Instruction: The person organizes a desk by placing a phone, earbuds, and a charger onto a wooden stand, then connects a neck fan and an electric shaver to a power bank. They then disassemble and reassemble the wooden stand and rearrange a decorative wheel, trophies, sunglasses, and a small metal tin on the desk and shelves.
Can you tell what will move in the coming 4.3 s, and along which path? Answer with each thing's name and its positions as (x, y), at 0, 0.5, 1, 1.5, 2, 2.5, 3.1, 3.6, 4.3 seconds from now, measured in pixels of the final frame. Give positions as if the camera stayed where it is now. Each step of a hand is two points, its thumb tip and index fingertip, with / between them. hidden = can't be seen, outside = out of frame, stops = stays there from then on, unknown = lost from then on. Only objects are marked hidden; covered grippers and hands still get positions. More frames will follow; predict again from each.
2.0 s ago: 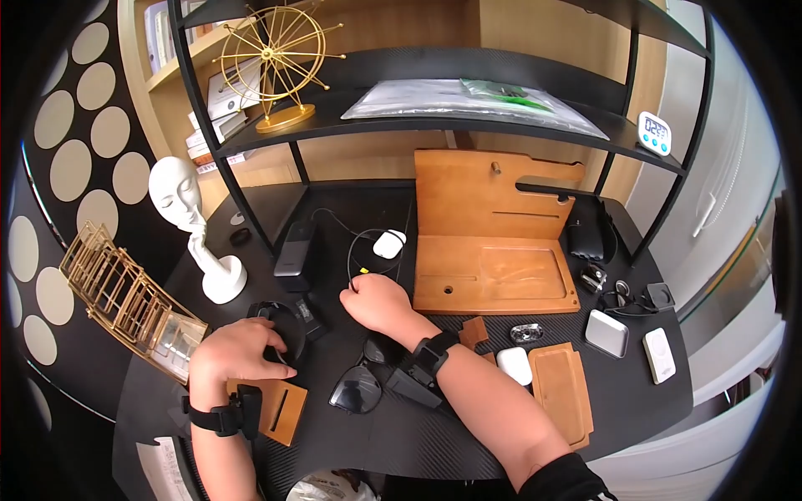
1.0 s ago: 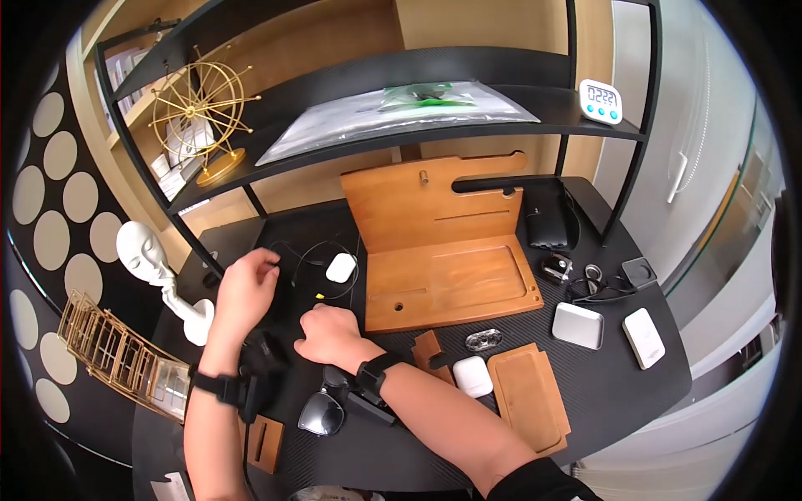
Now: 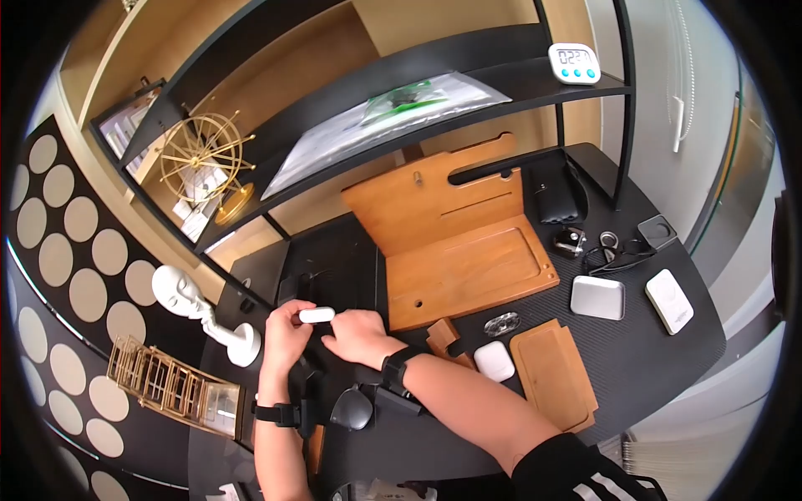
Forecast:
white earbud charging case: (316, 316) (321, 325) (324, 316) (318, 308) (302, 307) (299, 309) (295, 309) (300, 305) (322, 335)
left hand: (307, 323)/(312, 306) (322, 332)/(319, 323) (324, 326)/(319, 317) (319, 316)/(314, 310) (303, 308)/(302, 309) (299, 304)/(299, 307) (295, 304)/(291, 305) (301, 305)/(291, 303) (321, 346)/(313, 333)
right hand: (326, 340)/(342, 334) (327, 329)/(332, 318) (327, 325)/(328, 311) (323, 320)/(324, 318) (315, 320)/(317, 324) (313, 317)/(318, 322) (312, 317)/(316, 321) (315, 315)/(319, 322) (332, 300)/(336, 288)

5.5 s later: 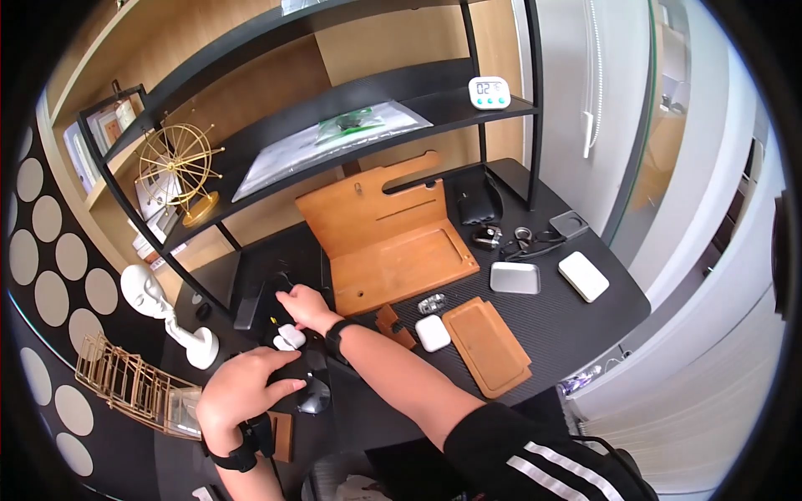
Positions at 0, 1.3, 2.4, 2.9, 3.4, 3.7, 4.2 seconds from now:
left hand: (300, 387)/(295, 358) (369, 323)/(363, 349) (374, 276)/(374, 302) (369, 283)/(361, 283) (386, 297)/(355, 271) (394, 302)/(361, 273) (390, 300)/(363, 275)
right hand: (278, 293)/(288, 304) (499, 269)/(524, 286) (480, 267)/(498, 275) (485, 262)/(497, 270) (493, 260)/(500, 266) (496, 258)/(504, 265) (514, 245)/(516, 260)

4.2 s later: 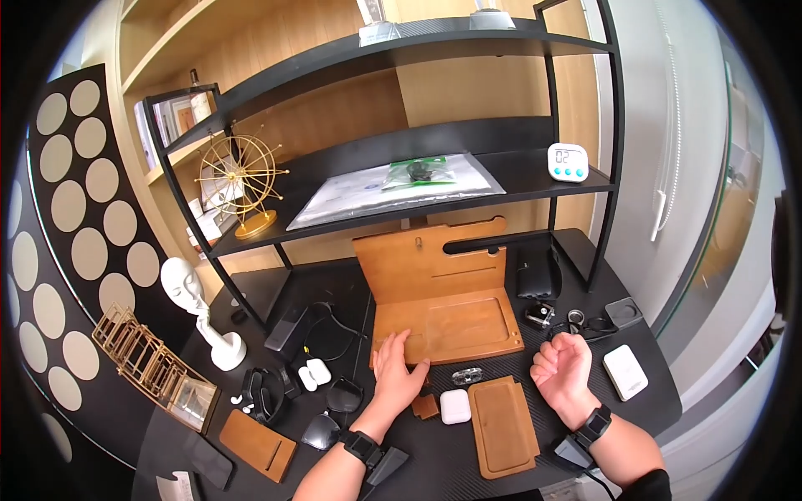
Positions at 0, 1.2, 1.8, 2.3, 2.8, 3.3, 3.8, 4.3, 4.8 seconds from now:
gold decorative Ferris wheel: (241, 183) (241, 183) (241, 183) (241, 183) (235, 187) (214, 205) (134, 57) (226, 31) (235, 42)
left hand: (426, 361)/(406, 331) (428, 367)/(422, 346) (328, 293)/(321, 274) (215, 198)/(202, 203) (211, 201)/(212, 193) (175, 214)/(177, 204) (101, 97)/(100, 87) (196, 55)/(193, 44) (227, 75)/(212, 59)
right hand: (563, 333)/(561, 350) (519, 360)/(523, 359) (523, 365)/(527, 361) (519, 369)/(522, 362) (518, 371)/(521, 363) (476, 343)/(475, 325) (145, 190)/(193, 121) (233, 106)/(265, 77) (244, 108)/(268, 85)

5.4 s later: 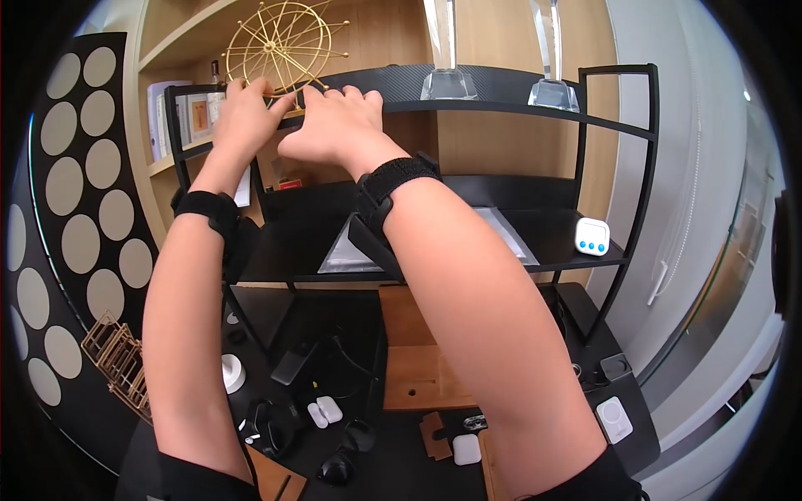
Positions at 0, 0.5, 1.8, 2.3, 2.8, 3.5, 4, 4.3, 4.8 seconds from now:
gold decorative Ferris wheel: (279, 54) (247, 66) stops
left hand: (291, 96)/(268, 90) (261, 101)/(241, 101) (467, 497)/(501, 443) (493, 481)/(495, 431) (508, 482)/(513, 436) (456, 468)/(457, 432) (431, 488)/(423, 455) (422, 495)/(417, 461) outside/(420, 461)
right hand: (297, 146)/(312, 108) (301, 152)/(310, 108) (467, 463)/(453, 429) (530, 420)/(523, 407) (568, 408)/(569, 405) (578, 388)/(573, 391) (589, 379)/(572, 388) (591, 379)/(569, 387) (582, 384)/(566, 394)

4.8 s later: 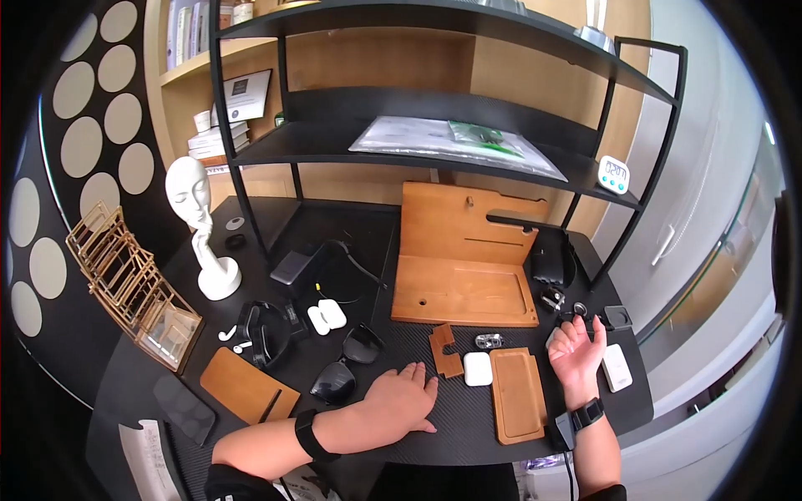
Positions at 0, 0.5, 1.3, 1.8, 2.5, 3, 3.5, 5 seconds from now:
small wooden tray shelf: (519, 395) (519, 395) (519, 395) (516, 394) (524, 396) (522, 396) (523, 396) (539, 412)
right hand: (596, 315)/(583, 320) (582, 319)/(576, 332) (532, 359)/(544, 336) (535, 373)/(537, 344) (518, 387)/(531, 340) (535, 370)/(535, 347) (536, 374)/(543, 341) (536, 373)/(548, 381)

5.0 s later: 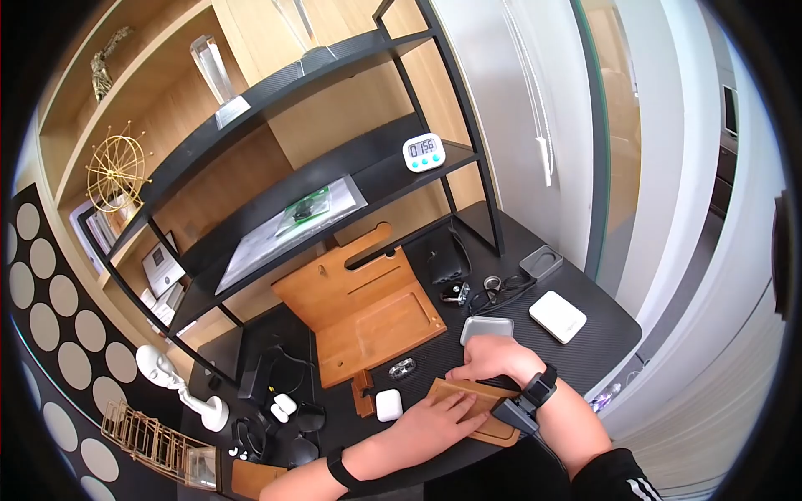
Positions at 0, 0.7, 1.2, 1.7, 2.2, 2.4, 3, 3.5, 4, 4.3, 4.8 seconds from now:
small wooden tray shelf: (476, 410) (481, 393) (470, 387) (444, 388) (403, 322) (411, 335) (398, 292) (365, 296) (377, 295) stops
left hand: (456, 429)/(483, 410) (465, 416)/(474, 381) (462, 409)/(461, 378) (436, 397)/(428, 375) (391, 320)/(372, 319) (404, 328)/(390, 321) (365, 300)/(368, 285) unknown
right hand: (449, 378)/(477, 375) (443, 336)/(463, 348) (441, 340)/(465, 346) (436, 344)/(464, 354) (433, 325)/(433, 320) (451, 304)/(444, 312) (436, 289)/(431, 289) (397, 285)/(391, 289) (396, 288)/(394, 292) (395, 288)/(395, 293) (402, 285)/(396, 294)

